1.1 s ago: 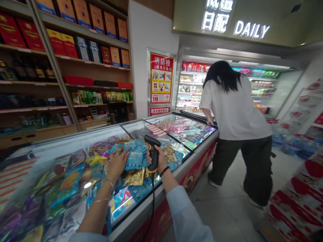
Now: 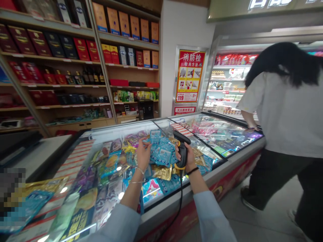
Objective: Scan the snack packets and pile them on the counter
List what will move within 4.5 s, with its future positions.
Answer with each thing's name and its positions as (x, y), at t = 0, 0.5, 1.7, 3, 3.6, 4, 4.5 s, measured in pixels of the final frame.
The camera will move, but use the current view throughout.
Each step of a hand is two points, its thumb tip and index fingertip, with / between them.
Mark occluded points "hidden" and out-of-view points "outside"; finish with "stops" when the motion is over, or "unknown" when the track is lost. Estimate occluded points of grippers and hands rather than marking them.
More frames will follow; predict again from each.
black and yellow barcode scanner: (182, 147) (169, 142) (170, 144) (178, 151) (70, 195) (49, 209) (64, 196)
blue snack packet: (153, 141) (145, 134) (130, 131) (122, 136) outside outside outside
left hand: (150, 144)/(147, 138) (141, 142)/(139, 139) (127, 141)/(124, 139) (118, 147)/(114, 145) outside outside outside
right hand: (184, 142)/(179, 144) (166, 139)/(164, 141) (168, 142)/(166, 145) (178, 146)/(173, 149) (71, 186)/(66, 192) (45, 197)/(42, 207) (63, 186)/(58, 195)

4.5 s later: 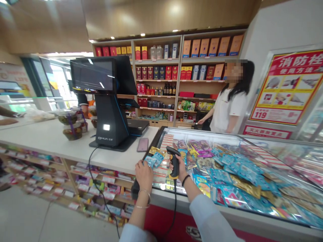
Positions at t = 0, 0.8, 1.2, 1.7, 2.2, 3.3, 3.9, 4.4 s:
black and yellow barcode scanner: (174, 160) (194, 163) (252, 165) (286, 180) (286, 183) (273, 173) (274, 175) (277, 175)
blue snack packet: (150, 161) (156, 164) (154, 170) stops
blue snack packet: hidden hidden hidden (228, 159) (226, 160) (215, 138) stops
left hand: (147, 166)/(147, 164) (152, 165)/(152, 163) (180, 153)/(179, 149) (220, 160)/(220, 157) (221, 159)/(219, 161) (213, 144)/(209, 146) (215, 143)/(209, 146) (212, 144)/(208, 146)
right hand: (175, 155)/(171, 158) (195, 159)/(190, 160) (256, 162)/(247, 161) (291, 177)/(280, 175) (292, 180)/(280, 177) (274, 168)/(265, 170) (274, 169)/(265, 172) (277, 169)/(268, 171)

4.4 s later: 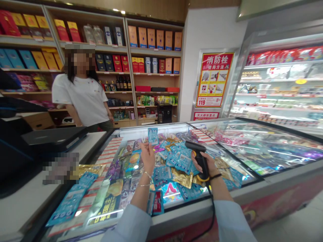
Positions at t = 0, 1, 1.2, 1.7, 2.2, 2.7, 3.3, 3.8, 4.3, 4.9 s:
black and yellow barcode scanner: (200, 158) (125, 168) (110, 171) (105, 174) (108, 175) (106, 176) (163, 158) (209, 158) (211, 160) (211, 160)
blue snack packet: (153, 135) (60, 180) (70, 190) (73, 191) (75, 191) (74, 191) (68, 196) stops
left hand: (150, 143)/(149, 145) (50, 189)/(49, 190) (56, 197)/(58, 195) (65, 199)/(60, 197) (65, 198)/(60, 196) (63, 196)/(58, 196) (99, 169)/(95, 165) (169, 151)/(168, 148) (178, 162)/(175, 154) (171, 153)/(167, 148)
right hand: (200, 153)/(195, 156) (125, 162)/(121, 165) (111, 165)/(108, 168) (106, 167)/(103, 172) (108, 166)/(102, 173) (104, 167)/(97, 170) (165, 150)/(159, 154) (213, 153)/(207, 154) (214, 157)/(208, 158) (215, 157)/(208, 157)

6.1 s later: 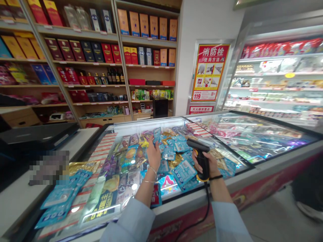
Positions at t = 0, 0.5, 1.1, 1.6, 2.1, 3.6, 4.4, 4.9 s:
black and yellow barcode scanner: (201, 156) (202, 157) (200, 148) (99, 169) (86, 180) (193, 151) (201, 156) (200, 159)
blue snack packet: (156, 136) (157, 140) (121, 134) (32, 187) (59, 195) (54, 203) stops
blue snack packet: hidden hidden hidden hidden hidden (164, 155) (167, 152) (157, 140)
left hand: (156, 142)/(153, 135) (157, 142)/(154, 135) (121, 141)/(117, 134) (33, 192)/(27, 185) (57, 197)/(55, 189) (140, 149)/(142, 144) (166, 154)/(163, 157) (155, 143)/(156, 142)
right hand: (203, 153)/(198, 156) (204, 152)/(197, 155) (203, 144)/(195, 146) (102, 160)/(96, 166) (85, 171)/(82, 178) (195, 147)/(189, 148) (203, 153)/(197, 154) (201, 154)/(196, 155)

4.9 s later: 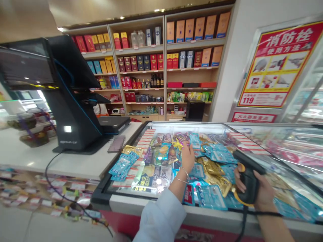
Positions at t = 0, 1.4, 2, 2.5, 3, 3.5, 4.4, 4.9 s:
black and yellow barcode scanner: (249, 176) (247, 177) (260, 181) (169, 164) (136, 163) (135, 166) (167, 164) (240, 171)
blue snack packet: (195, 142) (192, 135) (181, 141) (117, 157) (112, 168) (115, 169) stops
left hand: (191, 145)/(192, 144) (189, 142)/(189, 141) (176, 145)/(177, 144) (117, 157)/(118, 155) (110, 168)/(112, 161) (115, 171)/(116, 166) (110, 166)/(111, 162) (171, 150)/(171, 144)
right hand: (252, 171)/(243, 171) (250, 171)/(240, 173) (267, 175)/(252, 174) (171, 161)/(166, 161) (136, 159)/(135, 161) (135, 162)/(134, 164) (165, 154)/(165, 159) (242, 162)/(236, 164)

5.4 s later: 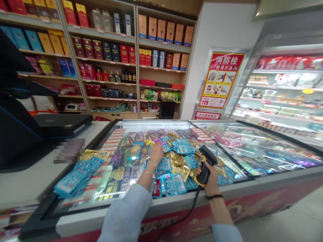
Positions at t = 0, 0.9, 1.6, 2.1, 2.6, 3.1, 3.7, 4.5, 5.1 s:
black and yellow barcode scanner: (206, 165) (203, 159) (193, 164) (193, 163) (193, 167) (132, 161) (111, 168) (127, 165) (203, 166)
blue snack packet: (165, 146) (162, 133) (162, 131) (160, 131) (145, 128) (81, 158) (74, 174) (74, 176) (70, 182)
left hand: (160, 148)/(161, 145) (160, 138)/(160, 134) (159, 137)/(159, 134) (159, 137)/(159, 135) (143, 136)/(142, 134) (76, 164)/(79, 159) (67, 180)/(62, 171) (71, 176)/(66, 169) (160, 150)/(161, 146)
right hand: (204, 162)/(203, 161) (197, 156)/(200, 162) (187, 160)/(189, 165) (186, 161)/(189, 165) (185, 164)/(188, 169) (125, 162)/(130, 163) (109, 167)/(110, 171) (121, 164)/(125, 165) (197, 168)/(200, 168)

